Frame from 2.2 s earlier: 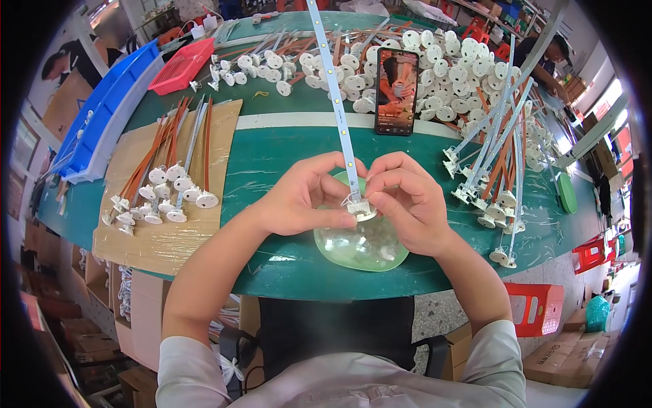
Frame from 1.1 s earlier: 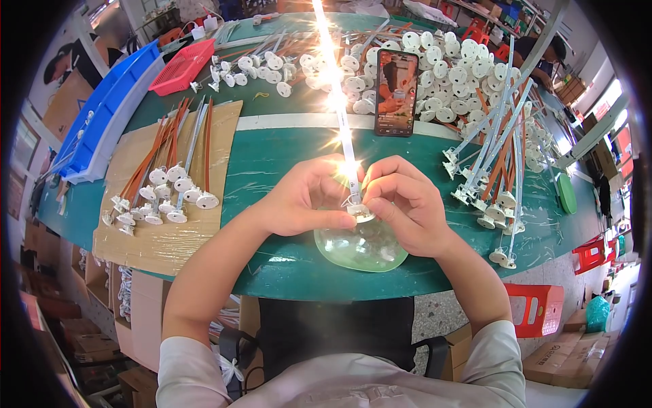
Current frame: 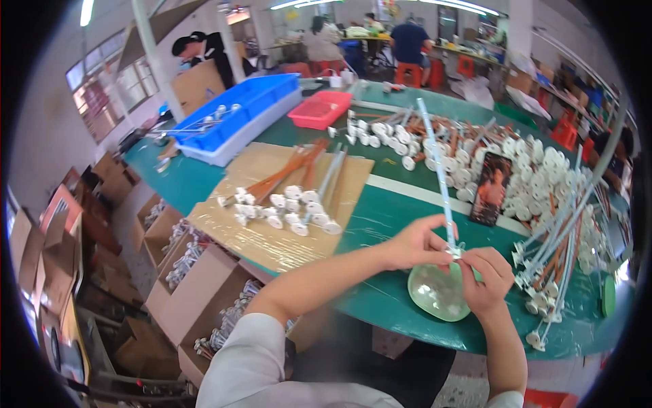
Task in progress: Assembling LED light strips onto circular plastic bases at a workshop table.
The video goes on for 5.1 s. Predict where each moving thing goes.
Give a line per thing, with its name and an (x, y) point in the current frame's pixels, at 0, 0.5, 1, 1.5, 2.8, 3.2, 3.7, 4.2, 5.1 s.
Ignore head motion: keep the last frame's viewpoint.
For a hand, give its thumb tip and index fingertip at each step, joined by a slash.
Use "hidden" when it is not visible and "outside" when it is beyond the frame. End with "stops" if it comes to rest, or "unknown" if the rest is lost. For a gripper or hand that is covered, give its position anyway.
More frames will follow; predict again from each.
LED strip with round white base: (441, 178) (442, 171) (440, 168) (196, 111) hidden hidden hidden hidden hidden
LED strip with round white base: (560, 282) (560, 282) (560, 282) (560, 282) (560, 282) (560, 282) (563, 287) (553, 328) (443, 200)
left hand: (449, 260)/(456, 233) (467, 251)/(465, 230) (459, 260)/(456, 236) (244, 96)/(238, 99) (418, 210)/(419, 198) (420, 223)/(415, 223) (424, 235)/(417, 235) (451, 245)/(452, 244) (442, 252)/(456, 240)
right hand: (462, 260)/(467, 259) (476, 252)/(482, 244) (469, 258)/(471, 254) (473, 251)/(474, 247) (464, 268)/(464, 253) (564, 314)/(564, 313) (552, 320)/(554, 320) (546, 327)/(545, 326) (452, 260)/(457, 252)

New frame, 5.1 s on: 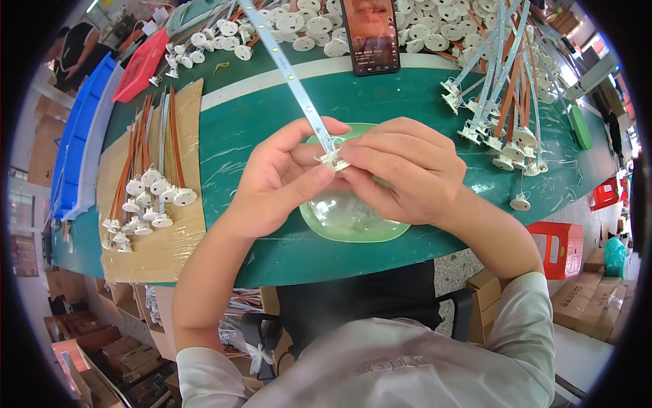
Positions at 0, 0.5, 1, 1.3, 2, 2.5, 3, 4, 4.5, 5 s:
LED strip with round white base: (288, 76) (277, 89) (274, 86) (196, 96) (204, 138) (204, 135) (226, 147) (236, 166) (218, 164) (218, 167)
left hand: (326, 162)/(345, 126) (322, 164)/(335, 133) (326, 160)/(328, 122) (288, 133)/(271, 94) (318, 154)/(300, 116) (320, 154)/(297, 112) (319, 179)/(310, 116) (332, 193)/(314, 132) (333, 190)/(317, 132) (334, 197)/(323, 139)
right hand: (352, 161)/(351, 151) (356, 162)/(347, 153) (357, 156)/(347, 141) (347, 176)/(342, 153) (351, 224)/(340, 216) (344, 198)/(339, 192) (353, 157)/(348, 147) (347, 172)/(347, 169) (345, 172)/(346, 163) (350, 169)/(352, 159)

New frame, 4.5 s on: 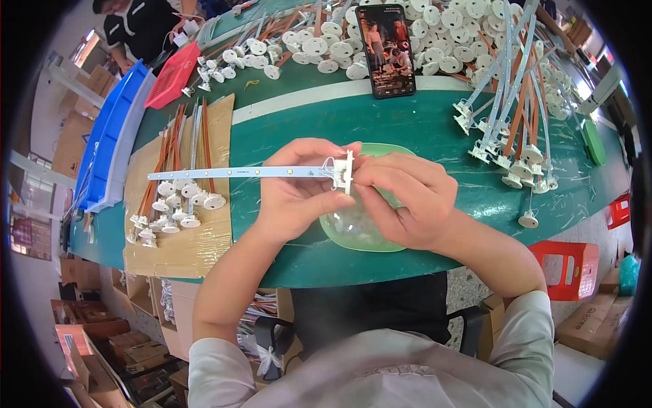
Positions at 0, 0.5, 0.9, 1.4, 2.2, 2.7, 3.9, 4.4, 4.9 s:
LED strip with round white base: (250, 171) (249, 174) (249, 174) (262, 177) (249, 188) (245, 191) (234, 186) (257, 180) (255, 175)
left hand: (349, 200)/(337, 148) (350, 206)/(342, 155) (351, 209)/(341, 157) (346, 209)/(335, 151) (341, 177)/(318, 135) (336, 174)/(311, 133) (355, 202)/(347, 156) (357, 210)/(349, 158) (358, 210)/(350, 159)
right hand: (360, 185)/(360, 176) (365, 182)/(366, 173) (364, 184)/(363, 174) (364, 184)/(363, 178) (366, 193)/(369, 194) (358, 200)/(360, 197) (381, 179)/(381, 170) (380, 178)/(380, 178) (367, 187)/(363, 182)

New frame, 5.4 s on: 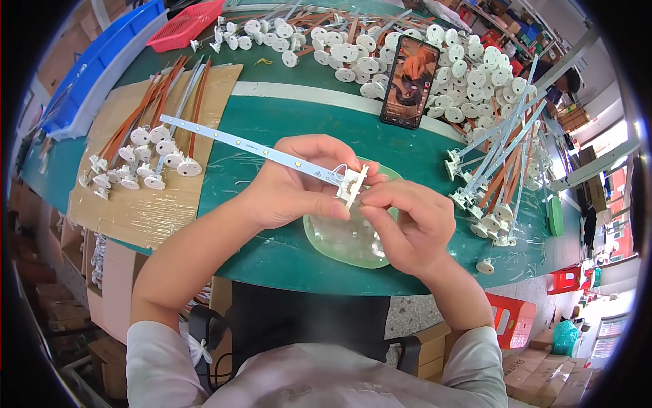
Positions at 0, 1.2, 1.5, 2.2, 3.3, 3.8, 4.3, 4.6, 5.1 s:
LED strip with round white base: (259, 150) (306, 114) (331, 119) (386, 145) (388, 140) (380, 116) (385, 119) (383, 122) (394, 125)
left hand: (341, 223)/(354, 165) (342, 222)/(376, 180) (340, 224)/(374, 197) (362, 195)/(371, 175) (355, 181)/(377, 170) (340, 173)/(369, 157) (334, 184)/(364, 172) (334, 189)/(367, 175) (337, 191)/(369, 175)
right hand: (367, 203)/(368, 198) (361, 208)/(365, 203) (405, 187)/(409, 160) (374, 164)/(375, 154) (378, 156)/(379, 142) (358, 197)/(376, 186) (353, 204)/(369, 192) stops

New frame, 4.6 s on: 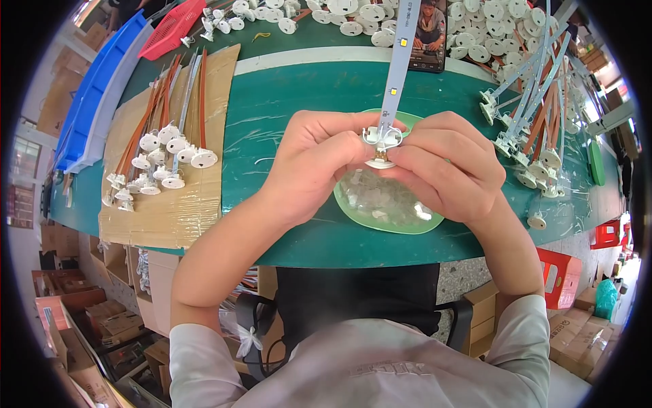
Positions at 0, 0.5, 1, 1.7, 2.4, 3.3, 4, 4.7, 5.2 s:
LED strip with round white base: (399, 63) (413, 64) outside hidden hidden hidden hidden hidden hidden
LED strip with round white base: hidden hidden hidden hidden hidden (557, 136) (577, 193) (368, 25) (282, 61)
left hand: (359, 149)/(395, 128) (362, 151)/(396, 127) (215, 34)/(213, 28) (164, 105)/(146, 110) (308, 75)/(302, 79) (332, 96)/(326, 94) (331, 96)/(325, 96) (365, 135)/(394, 115) (359, 166)/(375, 120)
right hand: (382, 167)/(399, 148) (383, 169)/(400, 151) (392, 139)/(408, 132) (448, 74)/(454, 129) (445, 94)/(442, 103) (559, 164)/(565, 160) (573, 247)/(570, 246) (410, 76)/(422, 58) (395, 154)/(397, 139)

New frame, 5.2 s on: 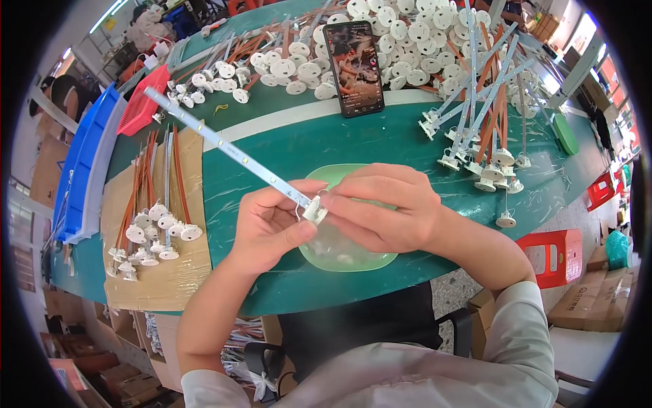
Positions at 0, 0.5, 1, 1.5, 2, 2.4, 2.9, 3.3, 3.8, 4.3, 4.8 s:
LED strip with round white base: (233, 153) (236, 160) (239, 155) (200, 152) (203, 151) (204, 152) (203, 167) (197, 181) (199, 188) (221, 209) (214, 203)
left hand: (313, 226)/(321, 183) (305, 234)/(311, 188) (309, 223)/(312, 185) (297, 191)/(291, 162) (301, 195)/(297, 167) (305, 201)/(301, 169) (314, 234)/(312, 185) (319, 236)/(320, 191) (318, 233)/(317, 186) (305, 235)/(295, 165) (300, 220)/(295, 163)
right hand: (340, 209)/(333, 202) (332, 214)/(324, 204) (328, 208)/(321, 196) (341, 236)/(334, 227) (337, 220)/(330, 217) (335, 207)/(333, 203) (339, 173)/(335, 169) (334, 185)/(332, 178) (340, 181)/(338, 177) (336, 211)/(338, 209) (347, 192)/(347, 191)

